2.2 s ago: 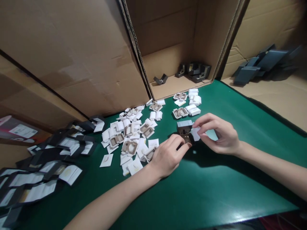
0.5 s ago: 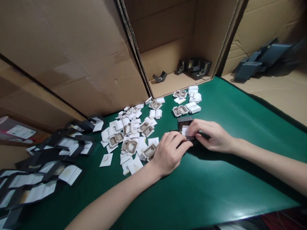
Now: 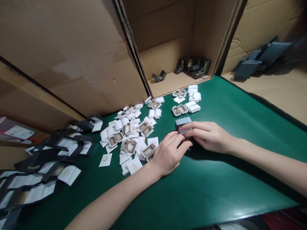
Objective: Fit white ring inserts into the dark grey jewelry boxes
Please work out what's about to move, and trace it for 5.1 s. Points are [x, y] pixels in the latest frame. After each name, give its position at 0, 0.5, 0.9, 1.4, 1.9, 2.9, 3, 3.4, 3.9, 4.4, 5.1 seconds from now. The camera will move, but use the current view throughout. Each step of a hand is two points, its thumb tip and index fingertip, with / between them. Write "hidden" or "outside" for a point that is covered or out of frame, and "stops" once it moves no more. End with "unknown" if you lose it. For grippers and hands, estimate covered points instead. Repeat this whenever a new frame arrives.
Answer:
left hand: [184, 146]/[191, 145] [184, 147]/[191, 146] [184, 146]/[192, 146] [185, 148]/[192, 148] [187, 148]/[193, 147] [191, 151]/[190, 152] [191, 150]/[190, 152] [190, 150]/[189, 152] [189, 148]/[189, 142] [186, 147]/[185, 135] [186, 147]/[185, 137]
right hand: [193, 134]/[186, 138] [192, 129]/[191, 130] [190, 128]/[189, 129] [192, 127]/[190, 131] [195, 131]/[188, 134] [189, 134]/[190, 137] [190, 134]/[191, 137] [192, 134]/[192, 138] [191, 136]/[187, 137] [190, 134]/[185, 132] [189, 132]/[181, 128]

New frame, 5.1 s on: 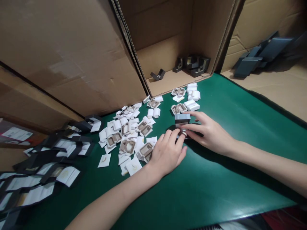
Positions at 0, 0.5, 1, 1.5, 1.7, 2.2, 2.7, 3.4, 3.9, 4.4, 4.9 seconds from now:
dark grey hinged jewelry box: [183, 124] [183, 124] [183, 123] [182, 123] [182, 124] [185, 124] [184, 127] [179, 127] [177, 127] stops
white box liner insert: [182, 125] [182, 124] [182, 124] [181, 124] [181, 124] [185, 124] [184, 127] [178, 126] [177, 127] stops
white padded ring insert: [192, 105] [192, 105] [192, 105] [192, 105] [192, 105] [192, 105] [198, 112] [198, 119] [193, 129] [196, 123] [195, 125]
left hand: [185, 147]/[184, 136] [185, 147]/[183, 136] [185, 147]/[183, 135] [186, 146]/[184, 134] [185, 147]/[183, 135] [183, 145]/[186, 135] [175, 140]/[180, 139] [180, 136]/[177, 121] [180, 137]/[168, 112] [176, 138]/[168, 111] [177, 138]/[169, 112]
right hand: [188, 132]/[180, 127] [186, 133]/[179, 124] [185, 134]/[180, 124] [184, 137]/[179, 125] [185, 137]/[178, 125] [198, 116]/[193, 111] [198, 117]/[197, 114] [200, 125]/[196, 118] [197, 134]/[190, 129] [194, 126]/[197, 119] [203, 124]/[193, 125]

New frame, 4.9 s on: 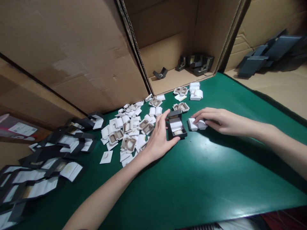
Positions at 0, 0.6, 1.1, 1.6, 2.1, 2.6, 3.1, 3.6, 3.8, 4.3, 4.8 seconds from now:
dark grey hinged jewelry box: [177, 126] [177, 126] [177, 126] [179, 126] [181, 127] [182, 128] [184, 129] [182, 128] [182, 128] [185, 130] [185, 129]
white box liner insert: [177, 125] [176, 124] [177, 125] [177, 126] hidden hidden hidden hidden hidden [183, 127] [183, 128]
white padded ring insert: [197, 124] [194, 124] [195, 125] [189, 131] [187, 132] [185, 133] [186, 135] [184, 135] [184, 135] [185, 137] [183, 137]
left hand: [179, 137]/[171, 111] [179, 137]/[172, 111] [179, 138]/[174, 112] [180, 141]/[178, 114] [181, 142]/[182, 116] [182, 143]/[183, 117] [181, 143]/[183, 117] [183, 143]/[182, 117] [184, 144]/[182, 117] [183, 144]/[185, 117] [180, 143]/[184, 115]
right hand: [205, 123]/[195, 124] [196, 129]/[189, 121] [195, 130]/[191, 124] [191, 136]/[186, 135] [190, 139]/[184, 137] [190, 141]/[184, 141] [186, 141]/[180, 133] [189, 139]/[180, 133] [189, 140]/[181, 135] [195, 130]/[185, 132] [195, 133]/[188, 135]

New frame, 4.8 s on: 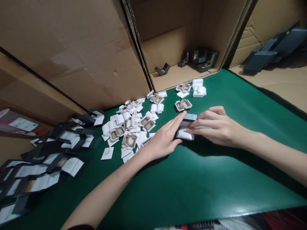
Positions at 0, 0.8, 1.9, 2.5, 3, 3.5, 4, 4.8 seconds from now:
dark grey hinged jewelry box: [187, 127] [187, 128] [187, 128] [185, 122] [187, 124] [187, 123] [187, 123] [194, 124]
white padded ring insert: [185, 134] [182, 136] [180, 136] [180, 131] [181, 131] [182, 130] [183, 129] [191, 130]
left hand: [182, 141]/[187, 111] [188, 141]/[187, 112] [183, 139]/[191, 116] [180, 134]/[181, 134] [183, 132]/[183, 132] [180, 133]/[182, 135] [185, 136]/[182, 137] [198, 152]/[198, 139]
right hand: [198, 130]/[191, 132] [195, 135]/[187, 134] [195, 137]/[189, 137] [197, 134]/[189, 134] [192, 130]/[187, 130] [192, 129]/[185, 128] [193, 132]/[191, 134] [195, 127]/[192, 125]

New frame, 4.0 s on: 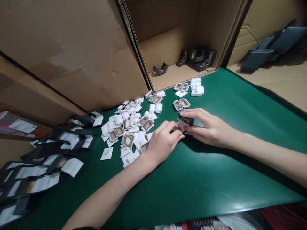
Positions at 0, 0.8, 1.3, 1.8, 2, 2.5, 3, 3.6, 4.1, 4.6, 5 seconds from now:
dark grey hinged jewelry box: [185, 122] [192, 123] [192, 122] [191, 122] [191, 122] [188, 121] [189, 123] [188, 126] [188, 124] [185, 124] [184, 132]
white padded ring insert: [181, 128] [188, 129] [187, 126] [187, 128] [188, 128] [185, 127] [187, 130] [187, 133] [184, 132] stops
flat white square insert: [152, 137] [152, 137] [152, 137] [152, 137] [152, 137] [152, 137] [156, 138] [173, 131] [187, 132] [190, 129] [189, 123]
left hand: [183, 135]/[180, 136] [196, 151]/[196, 137] [201, 156]/[198, 137] [206, 160]/[200, 138] [201, 155]/[202, 138] [198, 152]/[199, 136] [154, 139]/[158, 133] [179, 129]/[176, 129] [190, 142]/[187, 133] [179, 137]/[173, 118] [189, 144]/[186, 120]
right hand: [190, 131]/[189, 133] [192, 126]/[190, 124] [196, 124]/[191, 124] [193, 121]/[192, 125] [193, 121]/[191, 124] [191, 125]/[189, 124] [195, 124]/[190, 124] [197, 126]/[194, 120] [195, 129]/[190, 126] [197, 129]/[195, 126] [194, 122]/[192, 119]

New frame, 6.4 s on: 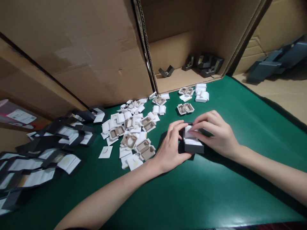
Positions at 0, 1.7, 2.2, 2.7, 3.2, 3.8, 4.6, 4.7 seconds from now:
left hand: [192, 153]/[191, 127] [188, 151]/[191, 131] [188, 150]/[190, 131] [188, 150]/[191, 134] [188, 149]/[191, 136] [188, 148]/[190, 136] [186, 148]/[191, 133] [186, 148]/[190, 133]
right hand: [193, 131]/[191, 130] [223, 116]/[234, 130] [228, 121]/[235, 110] [225, 129]/[228, 121] [193, 133]/[192, 126] stops

